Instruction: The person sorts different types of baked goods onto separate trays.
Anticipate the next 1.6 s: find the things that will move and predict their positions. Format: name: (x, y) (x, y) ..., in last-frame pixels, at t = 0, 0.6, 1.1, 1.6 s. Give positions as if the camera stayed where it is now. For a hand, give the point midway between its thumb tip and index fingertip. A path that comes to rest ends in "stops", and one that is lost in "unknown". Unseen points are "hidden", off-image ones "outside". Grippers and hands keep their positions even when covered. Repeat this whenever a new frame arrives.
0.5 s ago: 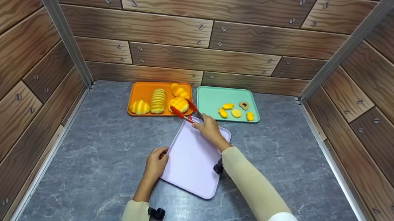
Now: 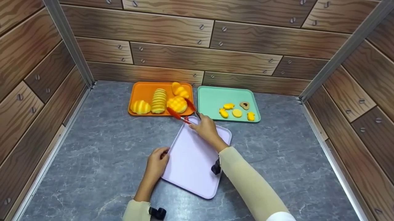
red-tipped metal tongs: (189, 115) (199, 117) (225, 136) (253, 151)
right hand: (200, 124) (211, 127) (235, 146) (257, 161)

